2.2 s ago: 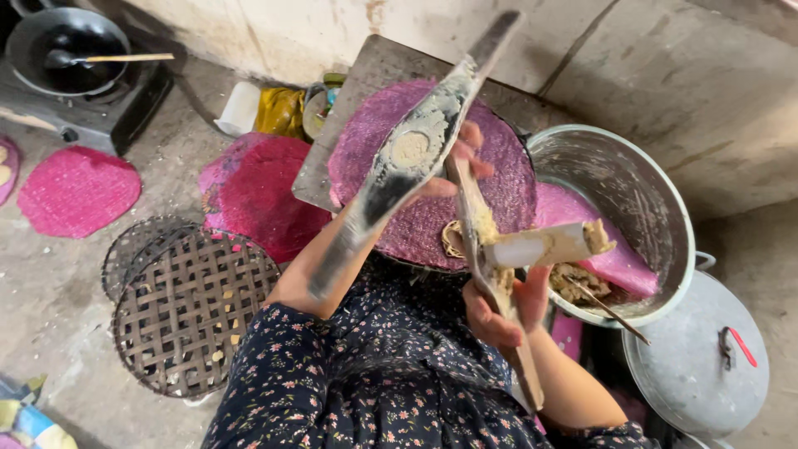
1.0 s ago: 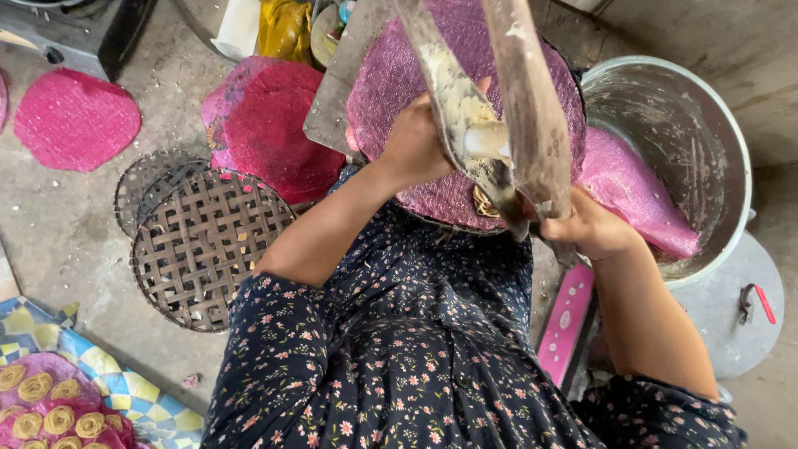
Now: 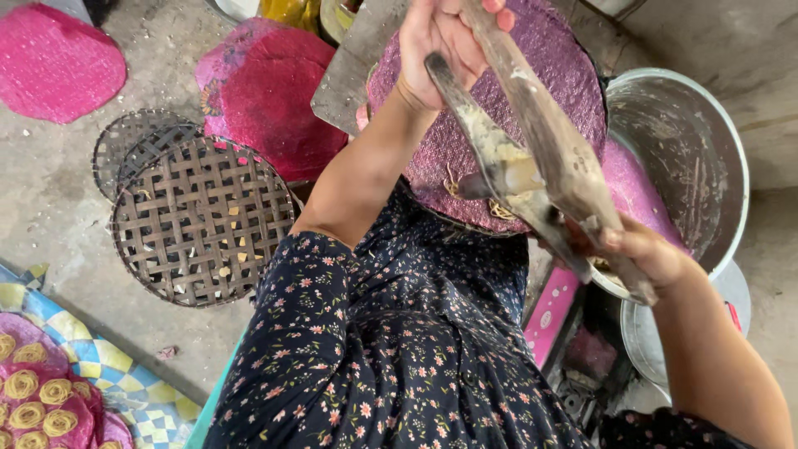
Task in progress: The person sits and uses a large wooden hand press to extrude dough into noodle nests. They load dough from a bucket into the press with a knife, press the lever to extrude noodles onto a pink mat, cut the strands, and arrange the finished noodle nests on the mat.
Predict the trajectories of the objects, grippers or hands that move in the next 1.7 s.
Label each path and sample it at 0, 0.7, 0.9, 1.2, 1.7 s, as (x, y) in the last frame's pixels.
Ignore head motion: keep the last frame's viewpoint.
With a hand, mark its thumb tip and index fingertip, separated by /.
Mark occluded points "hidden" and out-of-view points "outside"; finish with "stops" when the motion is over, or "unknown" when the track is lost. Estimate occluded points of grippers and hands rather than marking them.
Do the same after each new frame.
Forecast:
wooden press half with metal barrel: (505, 172) (477, 148) (494, 169) (494, 149) (454, 160)
wooden press half with plunger: (561, 156) (549, 164) (557, 184) (560, 178) (519, 182)
right hand: (607, 233)/(557, 196) (594, 262)/(567, 231) (591, 279)/(568, 240) (584, 274)/(573, 225) (555, 274)/(536, 225)

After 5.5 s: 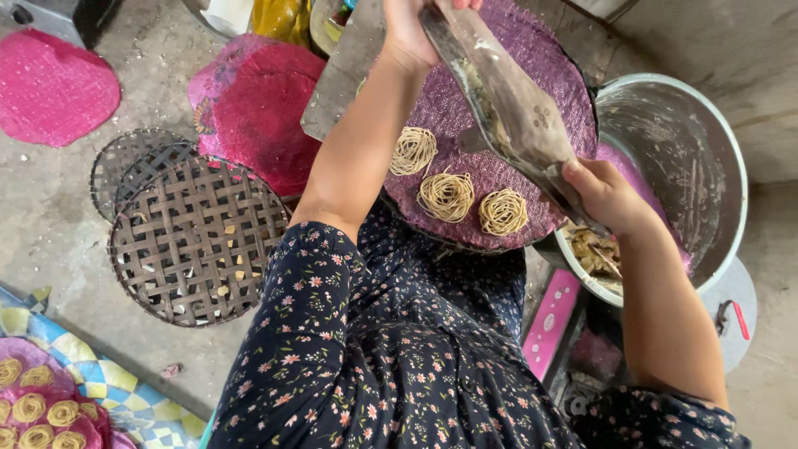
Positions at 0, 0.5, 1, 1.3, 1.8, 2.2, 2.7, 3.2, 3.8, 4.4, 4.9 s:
wooden press half with metal barrel: (489, 118) (479, 122) (466, 124) (481, 120) (511, 111) (569, 129) (612, 240) (555, 216) (515, 208) (480, 203) (497, 201)
wooden press half with plunger: (526, 115) (524, 122) (513, 126) (518, 131) (552, 110) (609, 121) (712, 281) (763, 303) (602, 274) (564, 266) (572, 268)
long wooden dough knife: (606, 259) (606, 259) (606, 259) (606, 259) (606, 259) (606, 259) (606, 259) (606, 259) (632, 297) (620, 241) (615, 248)
right hand: (568, 171)/(553, 186) (580, 181)/(574, 174) (560, 185)/(557, 167) (555, 190)/(565, 162) (572, 190)/(567, 170) (622, 173)/(589, 171) (671, 271)/(713, 256) outside (611, 278)/(606, 278) (590, 224)/(588, 233) (574, 224)/(575, 219)

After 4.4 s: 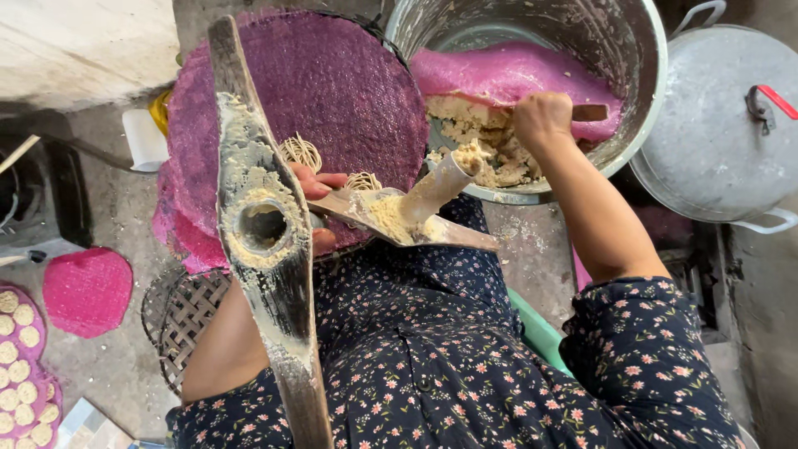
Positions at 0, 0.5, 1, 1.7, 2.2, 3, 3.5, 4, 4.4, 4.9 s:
wooden press half with metal barrel: (263, 226) (284, 211) (300, 209) (310, 207) (313, 200) (308, 200) (303, 205) (298, 207) (332, 166) (465, 117)
wooden press half with plunger: (401, 218) (415, 213) (415, 212) (422, 209) (422, 204) (418, 204) (414, 205) (414, 207) (410, 198) (442, 181)
long wooden dough knife: (555, 114) (550, 126) (558, 170) (568, 172) (563, 158) (571, 162) (570, 149) (529, 166) (572, 147) (615, 67)
left hand: (337, 238)/(318, 196) (351, 220)/(331, 185) (363, 223)/(342, 186) (372, 219)/(355, 172) (374, 219)/(353, 159) (369, 216)/(351, 170) (363, 220)/(345, 171) (360, 221)/(338, 172) (372, 192)/(361, 155) (449, 130)/(444, 117)
right hand: (527, 113)/(533, 123) (505, 127)/(506, 121) (512, 162)/(522, 165) (517, 181)/(542, 184) (527, 165)/(546, 176) (534, 173)/(552, 174) (539, 162)/(554, 170) (489, 166)/(493, 165) (559, 158)/(558, 146) (632, 80)/(616, 48)

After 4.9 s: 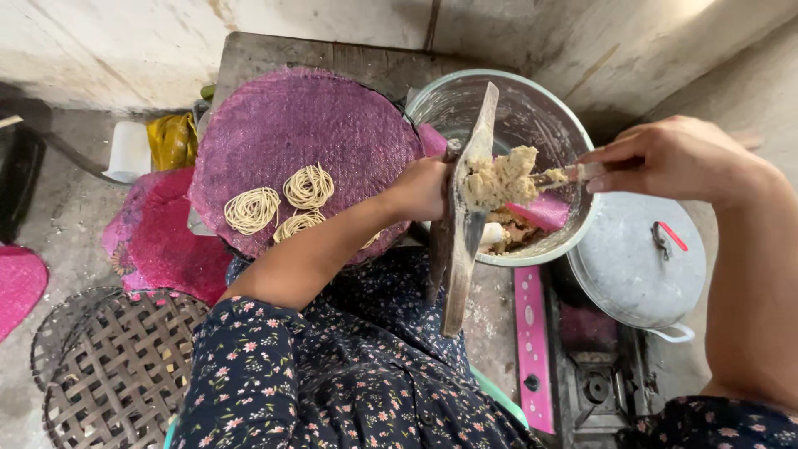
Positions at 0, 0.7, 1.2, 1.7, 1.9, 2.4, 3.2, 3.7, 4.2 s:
wooden press half with metal barrel: (469, 193) (463, 167) (469, 197) (447, 172) (465, 189) (454, 179) (459, 183) (470, 182) (458, 175)
long wooden dough knife: (611, 165) (639, 115) (591, 168) (602, 176) (624, 152) (637, 149) (635, 151) (618, 154) (626, 178)
left hand: (453, 201)/(451, 190) (455, 179)/(446, 162) (450, 195)/(449, 185) (450, 176)/(449, 169) (455, 194)/(448, 182) (448, 190)/(444, 177) (450, 193)/(445, 177) (451, 187)/(450, 180) (452, 189)/(446, 171)
right hand: (607, 188)/(595, 164) (602, 115)/(629, 122) (523, 179)/(528, 165) (576, 182)/(590, 169) (559, 170)/(568, 163) (600, 164)/(618, 145) (591, 166)/(603, 143) (572, 174)/(587, 164) (569, 170)/(589, 159)

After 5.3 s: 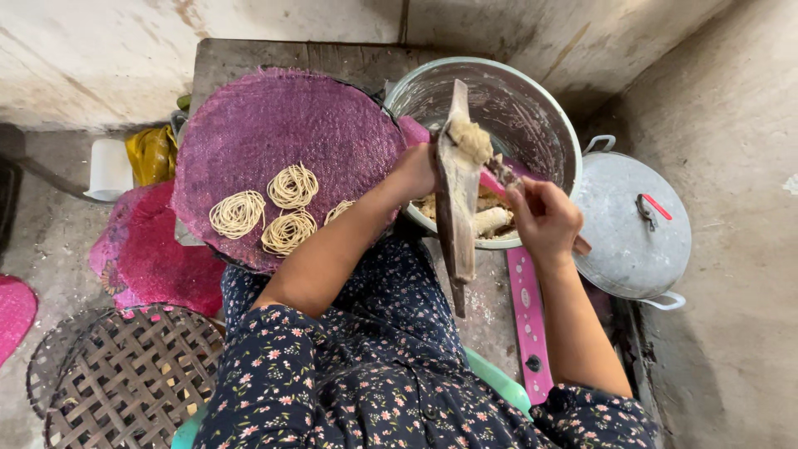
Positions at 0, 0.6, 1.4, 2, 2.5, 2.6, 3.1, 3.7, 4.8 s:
wooden press half with metal barrel: (460, 156) (435, 152) (374, 109) (380, 88) (444, 193) (438, 198) (374, 162) (282, 145) (335, 181)
wooden press half with plunger: (449, 237) (446, 250) (431, 224) (459, 141) (479, 110) (476, 112) (421, 94) (412, 208) (397, 168)
long wooden dough knife: (524, 193) (508, 217) (502, 200) (510, 207) (477, 193) (472, 191) (501, 216) hidden hidden
left hand: (453, 173)/(448, 165) (441, 167)/(439, 164) (396, 145)/(416, 126) (409, 93)/(420, 76) (436, 143)/(452, 118) (444, 152)/(451, 119) (334, 118)/(388, 83) (319, 205)/(321, 128) (352, 204)/(340, 172)
right hand: (518, 192)/(530, 187) (510, 214)/(513, 207) (509, 212)/(515, 204) (515, 225)/(519, 225) (476, 209)/(477, 212) (473, 208)/(474, 212) (494, 219)/(503, 213) (471, 197)/(433, 171) (394, 219)/(416, 125)

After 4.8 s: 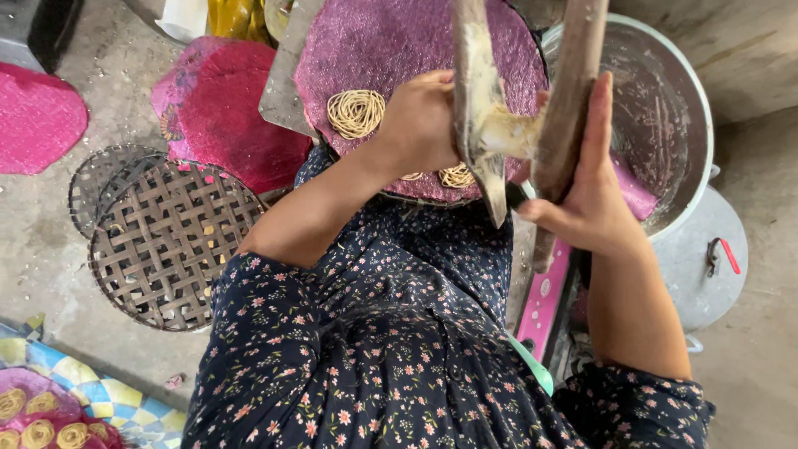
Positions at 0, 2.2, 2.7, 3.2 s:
wooden press half with metal barrel: (480, 112) (477, 116) (479, 122) (468, 124)
wooden press half with plunger: (564, 125) (538, 94) (541, 108) (527, 119)
right hand: (527, 176)/(619, 86) (586, 168)/(526, 162) (593, 198)/(560, 179) (579, 216)/(570, 214)

